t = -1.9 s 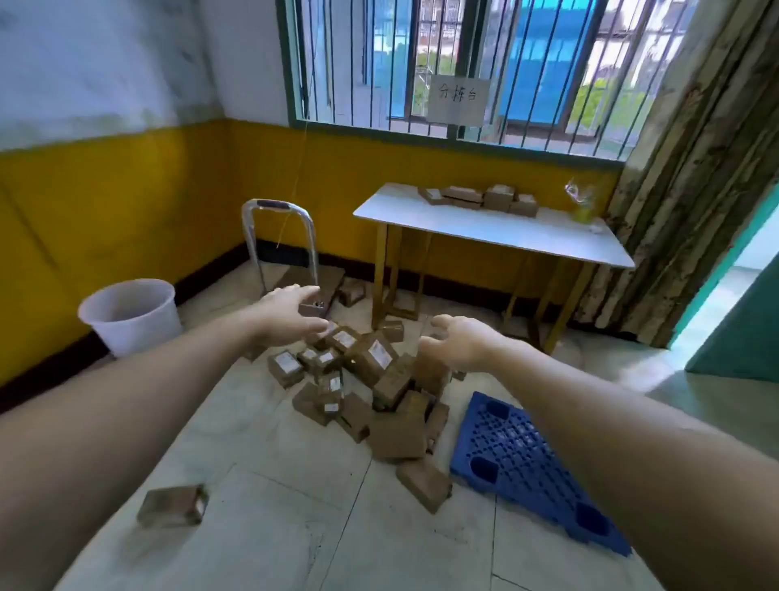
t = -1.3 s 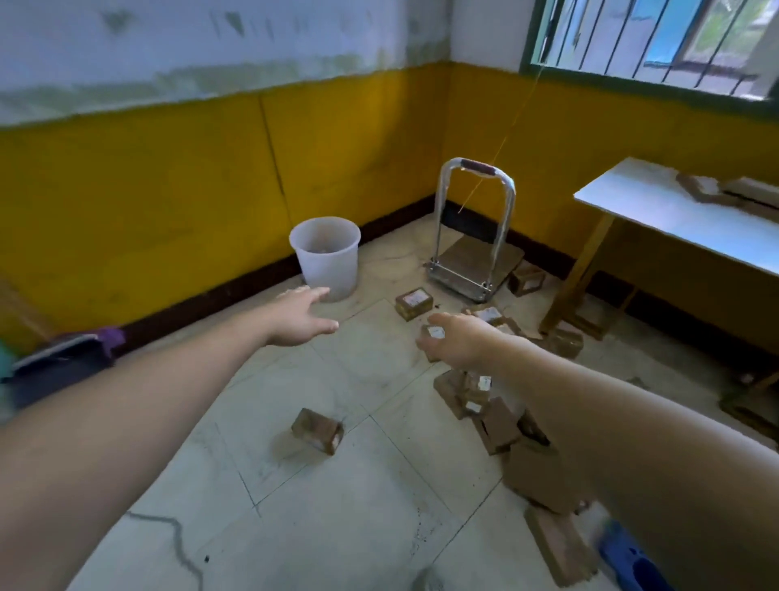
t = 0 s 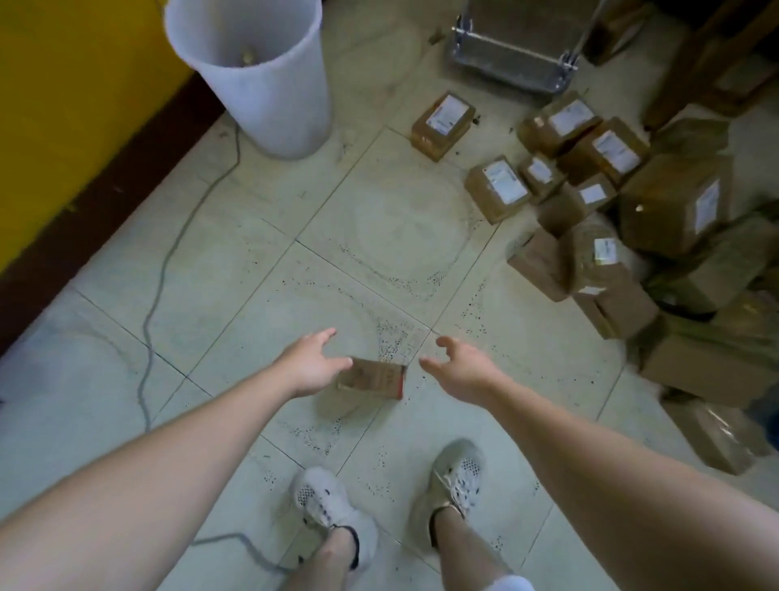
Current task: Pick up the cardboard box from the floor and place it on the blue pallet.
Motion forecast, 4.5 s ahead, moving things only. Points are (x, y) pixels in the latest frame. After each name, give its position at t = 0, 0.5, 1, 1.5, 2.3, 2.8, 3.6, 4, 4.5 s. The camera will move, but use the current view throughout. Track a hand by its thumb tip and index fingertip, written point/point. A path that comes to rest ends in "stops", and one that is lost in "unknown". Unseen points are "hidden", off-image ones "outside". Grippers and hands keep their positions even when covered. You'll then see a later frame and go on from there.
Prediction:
narrow cardboard box with white label and yellow tape: (371, 378) (373, 378) (378, 381) (473, 334) hidden hidden hidden hidden outside
left hand: (351, 357)/(332, 324) (363, 364)/(342, 349) (364, 367)/(343, 348) (399, 303)/(363, 246) unknown
right hand: (418, 355)/(438, 338) (393, 373)/(410, 362) (400, 365)/(410, 365) (605, 323)/(584, 314) unknown

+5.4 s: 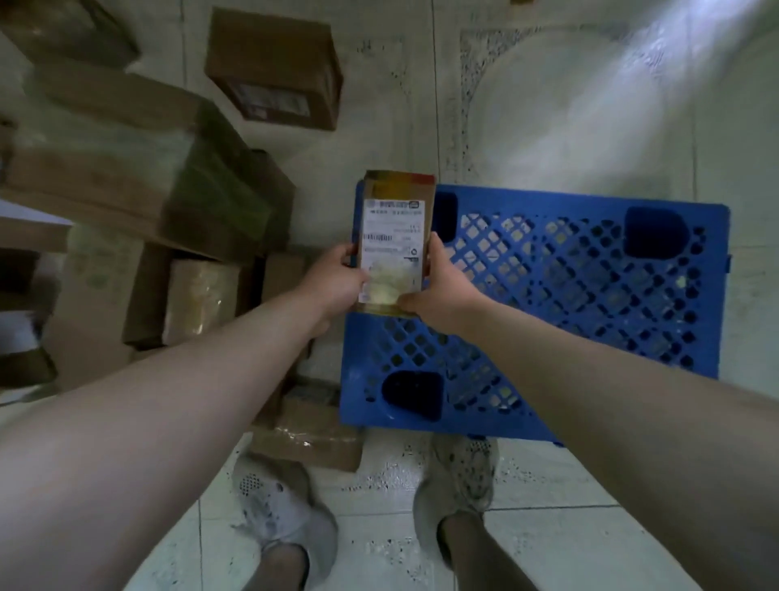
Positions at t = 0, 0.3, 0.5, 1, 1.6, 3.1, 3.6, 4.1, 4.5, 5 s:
large reddish taped cardboard box: (152, 161) (152, 161) (152, 161) (152, 161) (152, 161) hidden hidden hidden hidden (533, 280)
left hand: (368, 275)/(359, 248) (374, 270)/(373, 245) (368, 268)/(371, 245) (289, 303)/(269, 262) outside unknown
right hand: (389, 301)/(410, 234) (406, 284)/(417, 224) (405, 285)/(417, 224) (377, 288)/(412, 230) (91, 165)/(190, 147) unknown

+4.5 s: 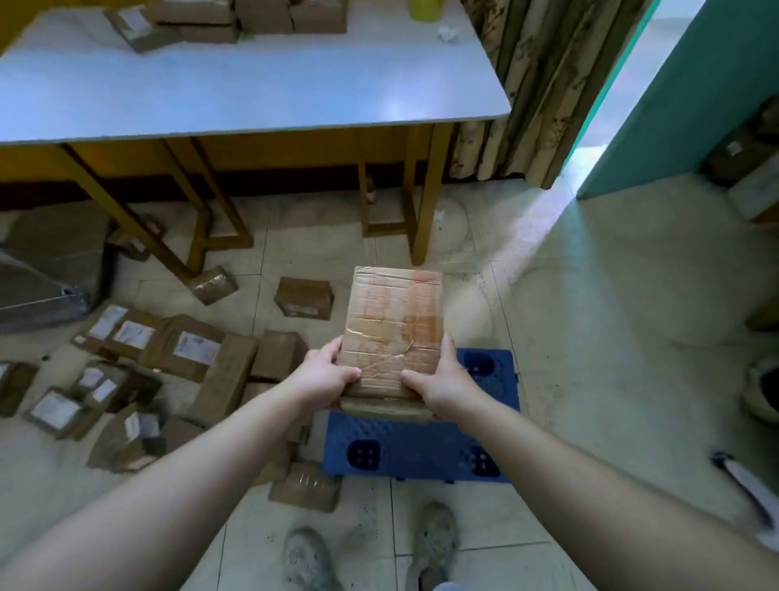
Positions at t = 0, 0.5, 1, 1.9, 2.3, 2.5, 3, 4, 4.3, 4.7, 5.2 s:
large reddish taped cardboard box: (391, 339) (394, 376) (387, 369) stops
plain cardboard box with yellow-taped end: (274, 463) (274, 463) (274, 463) (274, 463) (274, 463) (244, 456) (245, 464) (326, 469) (360, 480) (345, 470) (341, 455)
left hand: (358, 367)/(352, 333) (371, 401)/(363, 382) (371, 395)/(362, 381) (274, 421)/(260, 407) (207, 446)/(198, 438) (207, 450)/(195, 452) (207, 458)/(202, 461) (289, 433)/(290, 440) (336, 453)/(331, 437) (321, 455)/(313, 440) (328, 442)/(318, 427)
right hand: (398, 370)/(442, 326) (398, 397)/(419, 371) (393, 392)/(409, 369) (322, 396)/(332, 371) (255, 436)/(278, 417) (248, 437)/(274, 435) (255, 448)/(270, 446) (344, 468)/(374, 446) (395, 462)/(410, 463) (382, 470)/(389, 480) (358, 456)/(367, 446)

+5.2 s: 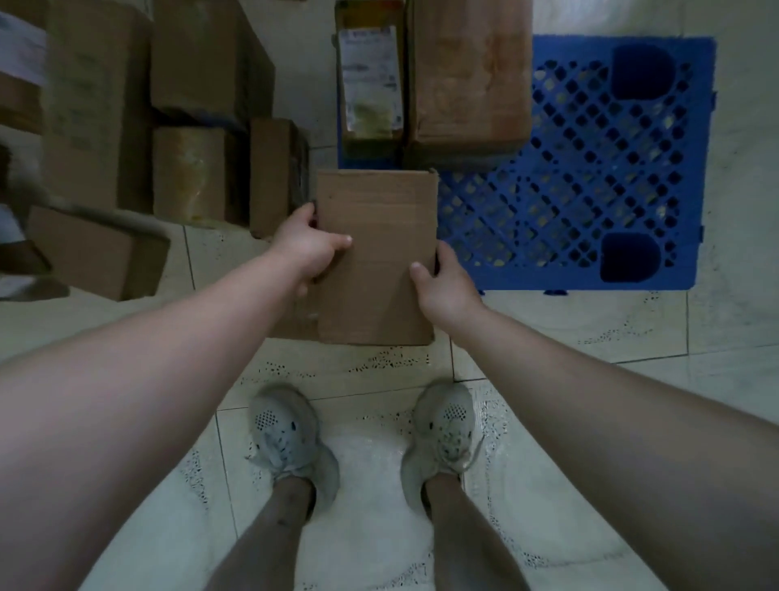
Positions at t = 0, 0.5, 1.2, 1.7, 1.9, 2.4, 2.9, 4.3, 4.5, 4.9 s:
plain cardboard box with yellow-taped end: (376, 257) (377, 224) stops
small cardboard box with clear tape: (296, 319) (296, 319) (314, 311) (306, 326) (280, 352) (314, 348) (523, 266) (479, 236) stops
left hand: (350, 232)/(321, 204) (341, 231)/(314, 197) (273, 324)/(249, 291) (277, 328)/(265, 319) (235, 343)/(210, 326) (234, 333)/(208, 275) (513, 329)/(481, 256) (350, 258)/(300, 190) unknown
right hand: (416, 256)/(427, 238) (420, 231)/(427, 210) (355, 339)/(362, 336) (325, 341)/(351, 335) (311, 364)/(338, 355) (360, 388)/(399, 343) (566, 335)/(581, 295) (515, 216)/(537, 180) unknown

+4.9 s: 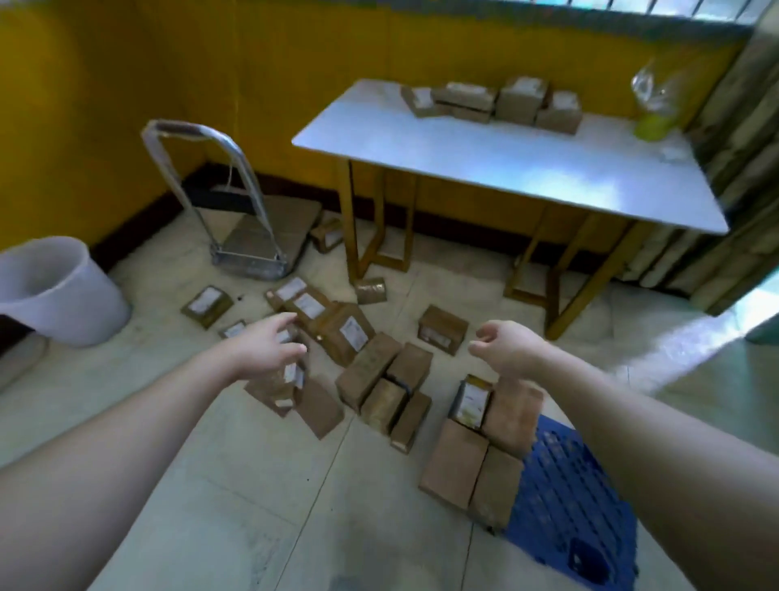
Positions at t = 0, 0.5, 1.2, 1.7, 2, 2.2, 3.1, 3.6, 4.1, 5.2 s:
flat labelled cardboard box with red-yellow sticker: (207, 305) (207, 305) (207, 305) (207, 305) (207, 305) (207, 305) (207, 305) (207, 305) (197, 301) (67, 157)
left hand: (306, 344)/(295, 311) (141, 269)/(130, 233) (27, 191)/(14, 172) outside (6, 181)/(14, 171) (15, 183)/(23, 176) (125, 263)/(132, 260) unknown
right hand: (464, 342)/(474, 332) (287, 261)/(298, 241) (156, 167)/(168, 160) (94, 206)/(116, 198) (114, 208)/(138, 203) (109, 209)/(131, 201) (153, 275)/(176, 280) (197, 310)/(206, 316) (186, 308)/(187, 304) (19, 150)/(60, 157)

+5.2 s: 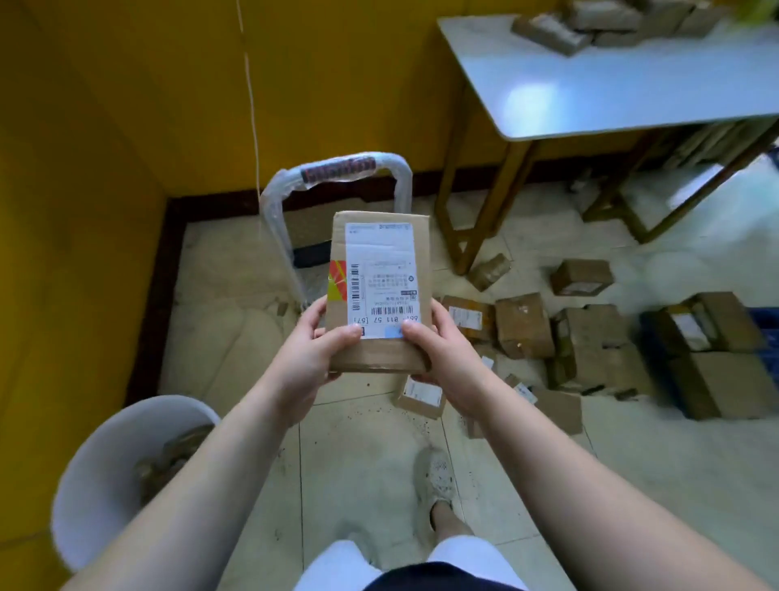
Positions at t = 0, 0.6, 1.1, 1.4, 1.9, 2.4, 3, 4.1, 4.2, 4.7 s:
flat labelled cardboard box with red-yellow sticker: (379, 290) outside outside outside outside outside outside outside outside (752, 325)
left hand: (362, 328)/(345, 295) outside outside outside outside outside outside outside outside/(763, 317) (756, 356)/(734, 339)
right hand: (395, 321)/(405, 297) outside outside outside outside outside outside outside outside (772, 347)/(765, 324)

